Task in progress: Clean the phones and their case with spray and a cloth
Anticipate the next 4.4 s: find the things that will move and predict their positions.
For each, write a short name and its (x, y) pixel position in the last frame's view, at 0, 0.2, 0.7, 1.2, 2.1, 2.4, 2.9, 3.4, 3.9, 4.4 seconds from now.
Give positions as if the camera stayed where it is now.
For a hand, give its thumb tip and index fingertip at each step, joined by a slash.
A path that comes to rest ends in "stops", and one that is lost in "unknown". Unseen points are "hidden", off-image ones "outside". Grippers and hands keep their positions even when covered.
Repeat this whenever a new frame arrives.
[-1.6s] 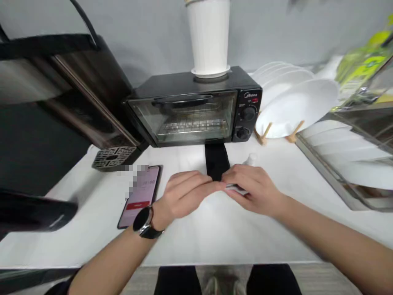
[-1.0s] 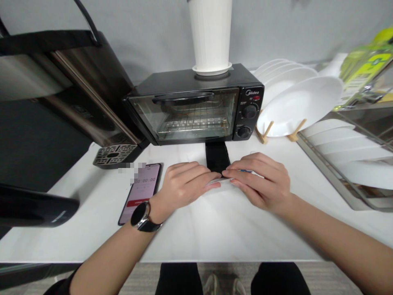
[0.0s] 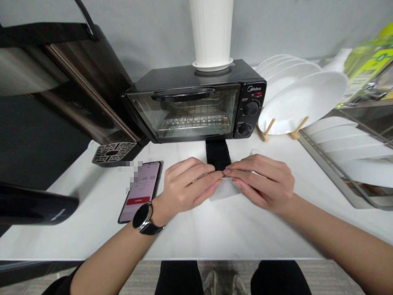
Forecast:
gray cleaning cloth: (225, 188) (224, 186) (221, 189) (221, 221) (233, 227) (222, 228) (227, 238) (231, 233) (233, 225) (228, 222)
small white spray bottle: (253, 152) (253, 152) (253, 152) (253, 152) (253, 152) (253, 152) (253, 152) (253, 152) (253, 152) (252, 278)
left hand: (217, 180)/(221, 176) (216, 180)/(217, 180) (217, 181)/(212, 185) (228, 195)/(222, 200) (225, 256)/(215, 250) (222, 262)/(225, 235) (217, 237)/(221, 204) (222, 249)/(223, 206) (222, 246)/(223, 201) (217, 276)/(220, 223)
right hand: (233, 180)/(226, 175) (231, 179)/(228, 179) (231, 181)/(223, 180) (250, 199)/(227, 194) (230, 190)/(219, 194) (232, 237)/(217, 225) (246, 242)/(232, 220) (254, 249)/(238, 223) (254, 221)/(242, 208) (237, 261)/(232, 245)

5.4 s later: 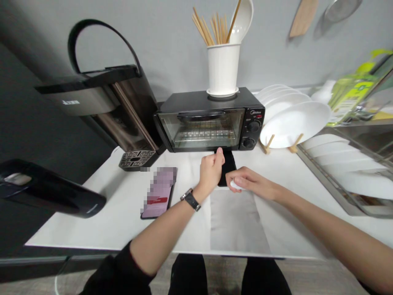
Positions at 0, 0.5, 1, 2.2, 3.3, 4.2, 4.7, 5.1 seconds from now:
small white spray bottle: (236, 184) (250, 181) (245, 184) (247, 175) (241, 192) (242, 195) (241, 171) (239, 177)
left hand: (222, 146)/(220, 167) (225, 154)/(221, 173) (227, 156)/(218, 173) (228, 156)/(218, 172) (228, 156)/(218, 173) (229, 156)/(218, 173) (237, 169)/(231, 177) (243, 177)/(232, 178)
right hand: (233, 179)/(236, 194) (253, 168)/(247, 191) (244, 186)/(246, 193) (252, 154)/(249, 188) (231, 196)/(240, 196) (234, 197)/(230, 194) (232, 171)/(235, 165) (227, 178)/(228, 165)

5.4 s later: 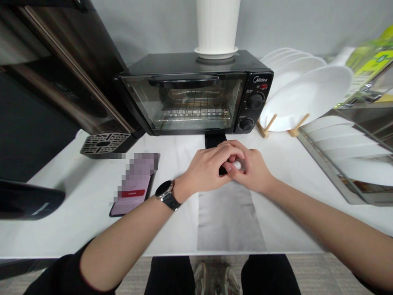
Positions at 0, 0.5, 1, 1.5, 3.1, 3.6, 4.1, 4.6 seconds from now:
small white spray bottle: (237, 165) (257, 149) (259, 147) (260, 146) (261, 151) (266, 143) (272, 134) (272, 134)
black smartphone: (215, 141) (215, 141) (215, 141) (222, 155) (226, 150) (246, 154) (241, 156) (239, 156)
left hand: (236, 169)/(240, 159) (227, 156)/(240, 143) (226, 155)/(236, 149) (229, 159)/(228, 146) (221, 163)/(220, 138) (239, 174)/(237, 133) (229, 172)/(237, 136) (227, 172)/(237, 137)
right hand: (225, 162)/(222, 148) (257, 127)/(252, 153) (265, 124)/(251, 139) (275, 121)/(258, 133) (262, 156)/(254, 146) (267, 148)/(255, 121) (256, 134)/(236, 140) (254, 130)/(235, 135)

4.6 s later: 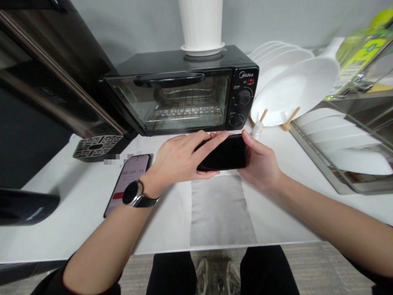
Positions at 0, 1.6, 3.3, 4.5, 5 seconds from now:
black smartphone: (223, 153) (218, 138) (220, 146) hidden (210, 148)
translucent black-edged phone case: hidden hidden (241, 143) (225, 188) (224, 186)
left hand: (218, 169)/(224, 134) (225, 159)/(209, 119) (226, 166)/(211, 127) unknown
right hand: (239, 126)/(221, 133) (238, 127)/(223, 135) (232, 147)/(228, 120) (223, 161)/(216, 149) (222, 156)/(215, 147)

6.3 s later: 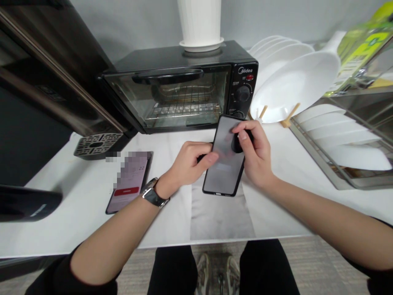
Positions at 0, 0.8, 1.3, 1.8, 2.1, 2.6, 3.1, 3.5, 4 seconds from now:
gray cleaning cloth: (220, 211) (218, 206) (232, 150) (215, 143) (209, 152) (210, 150) (214, 145) (210, 153) (219, 141)
translucent black-edged phone case: (225, 157) (196, 137) (201, 144) (212, 167) (209, 165) (198, 147) (213, 167) (194, 148) (212, 169)
left hand: (222, 154)/(205, 167) (191, 130)/(212, 123) (194, 123)/(220, 131) (208, 132)/(228, 136) (201, 130)/(225, 134) (180, 124)/(201, 118) (203, 133)/(227, 135) (174, 126)/(199, 121) (205, 135)/(219, 135)
right hand: (243, 132)/(234, 135) (207, 179)/(211, 179) (242, 143)/(244, 138) (214, 157)/(212, 128) (210, 165)/(202, 143) (215, 161)/(202, 153) (207, 171)/(202, 143) (210, 172)/(204, 170) (207, 171)/(203, 138)

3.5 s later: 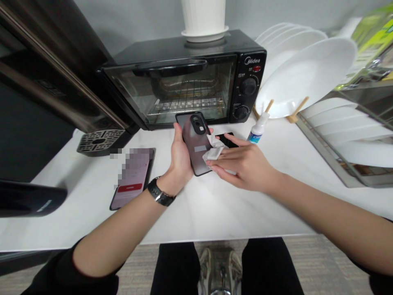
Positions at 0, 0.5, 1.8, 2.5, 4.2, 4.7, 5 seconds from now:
gray cleaning cloth: (214, 149) (224, 136) (215, 148) (217, 146) (222, 141) (216, 154) (217, 144)
translucent black-edged phone case: (196, 144) (216, 166) hidden (207, 149) (217, 166) (195, 139) (206, 146)
left hand: (176, 121)/(202, 116) (208, 130)/(223, 131) unknown
right hand: (214, 169)/(207, 167) (210, 168)/(206, 134) (206, 185)/(202, 149) (208, 168)/(209, 139) (210, 170)/(209, 135) (214, 169)/(206, 170) (212, 165)/(207, 138)

